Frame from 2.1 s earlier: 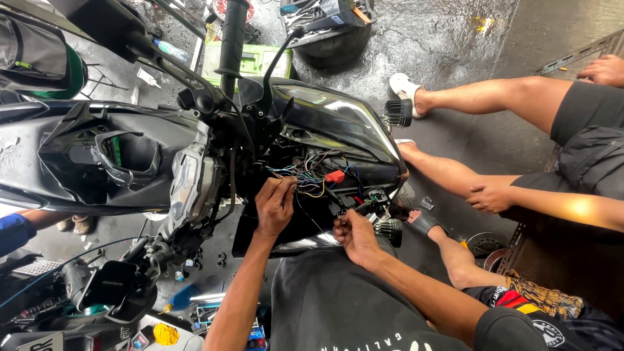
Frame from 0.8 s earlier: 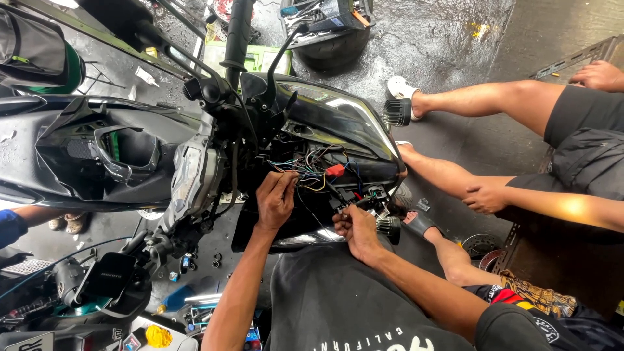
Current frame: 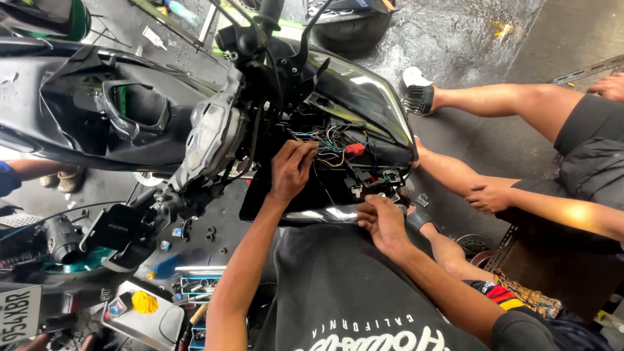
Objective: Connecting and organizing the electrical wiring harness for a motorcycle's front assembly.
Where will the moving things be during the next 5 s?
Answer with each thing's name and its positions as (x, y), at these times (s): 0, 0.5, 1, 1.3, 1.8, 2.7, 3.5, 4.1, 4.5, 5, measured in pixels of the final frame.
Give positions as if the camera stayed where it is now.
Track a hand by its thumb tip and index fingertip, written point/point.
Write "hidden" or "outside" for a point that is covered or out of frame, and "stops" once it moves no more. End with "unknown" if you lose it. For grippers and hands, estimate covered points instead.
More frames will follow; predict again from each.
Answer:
right hand: (366, 197)/(365, 199) (321, 154)/(320, 149) (318, 149)/(322, 152) (316, 151)/(323, 153) (315, 156)/(322, 155) (318, 152)/(319, 154) (319, 152)/(320, 154) (320, 152)/(320, 154) (321, 152)/(319, 154) (360, 180)/(360, 179)

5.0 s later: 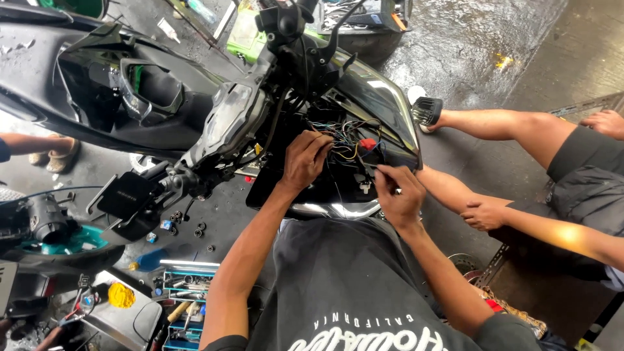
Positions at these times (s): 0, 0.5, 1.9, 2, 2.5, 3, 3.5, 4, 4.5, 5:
right hand: (373, 172)/(373, 171) (383, 194)/(379, 191) (370, 184)/(366, 182) (370, 185)/(366, 183) (371, 187)/(362, 182) (368, 186)/(361, 178) (368, 185)/(363, 178) (366, 185)/(361, 176) (366, 185)/(364, 177) (368, 187)/(367, 178)

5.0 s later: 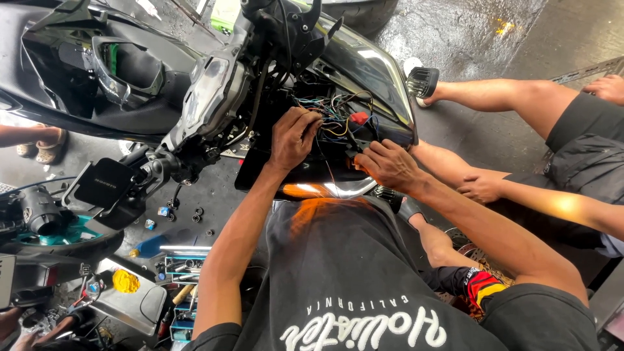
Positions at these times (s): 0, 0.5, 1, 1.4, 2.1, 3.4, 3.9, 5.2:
thin jumper wire: (329, 169) (329, 170) (326, 168) (330, 173) (322, 172) hidden (316, 156) (336, 167)
right hand: (358, 163)/(357, 153) (355, 165)/(357, 155) (374, 171)/(372, 168) (384, 195)/(382, 192) (378, 165)/(369, 164) (371, 161)/(377, 165) (363, 159)/(370, 159) (362, 164)/(366, 159)

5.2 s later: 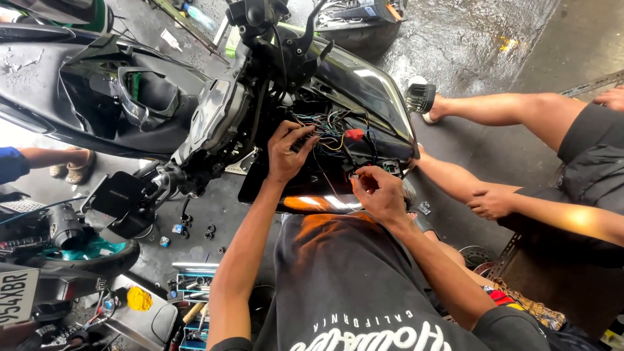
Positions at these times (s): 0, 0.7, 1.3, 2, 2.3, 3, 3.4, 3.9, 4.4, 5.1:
thin jumper wire: (328, 181) (328, 181) (328, 181) (324, 176) (323, 174) (322, 175) (322, 176) (323, 177) (321, 175) (319, 168)
left hand: (318, 136)/(314, 126) (317, 132)/(317, 127) (316, 131)/(317, 127) (305, 119)/(305, 117) (311, 123)/(309, 122) (311, 124)/(308, 128) (311, 125)/(309, 129) (311, 125)/(310, 127) (307, 150)/(305, 143) (341, 190)/(341, 182)
right hand: (354, 178)/(358, 173) (357, 181)/(361, 177) (357, 180)/(360, 177) (348, 127)/(347, 124) (319, 109)/(322, 109) (311, 115)/(317, 119) (314, 115)/(321, 116) (323, 114)/(326, 113) (355, 149)/(354, 144) (354, 187)/(358, 180)

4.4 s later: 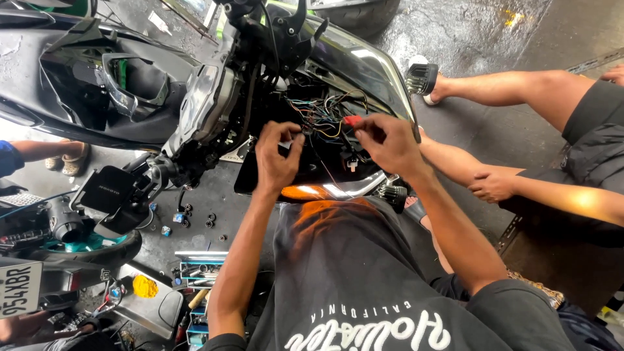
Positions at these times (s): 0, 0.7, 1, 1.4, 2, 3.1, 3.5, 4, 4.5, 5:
left hand: (306, 138)/(304, 131) (342, 179)/(343, 171) (328, 172)/(328, 165) (352, 258)/(359, 242) (313, 244)/(322, 255) (319, 130)/(318, 124) (313, 127)/(316, 124) stops
right hand: (356, 136)/(355, 131) (356, 175)/(360, 167) (361, 170)/(363, 165) (362, 167)/(362, 165) (362, 165)/(362, 163) (359, 175)/(359, 170) (359, 176)/(359, 171) (360, 175)/(359, 173) (348, 176)/(359, 171) (348, 176)/(359, 171)

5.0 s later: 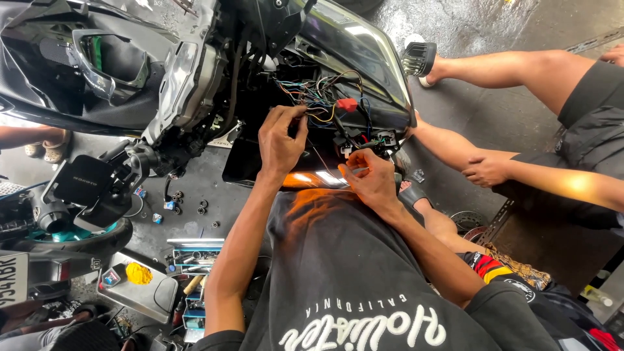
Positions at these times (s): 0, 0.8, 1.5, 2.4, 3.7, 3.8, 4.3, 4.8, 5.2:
thin jumper wire: (317, 153) (318, 156) (320, 157) (312, 142) (319, 158) (318, 158) (305, 136) stops
left hand: (303, 115)/(306, 109) (304, 116)/(306, 110) (305, 116)/(304, 112) (303, 117)/(307, 111) (304, 117)/(307, 114) (305, 117)/(307, 114) (338, 160)/(339, 154) (344, 163)/(345, 159) (340, 161)/(341, 155)
right hand: (340, 165)/(351, 159) (342, 159)/(353, 154) (340, 149)/(344, 146) (318, 163)/(310, 118) (358, 163)/(357, 158) (361, 163)/(362, 158) (354, 155)/(350, 156) stops

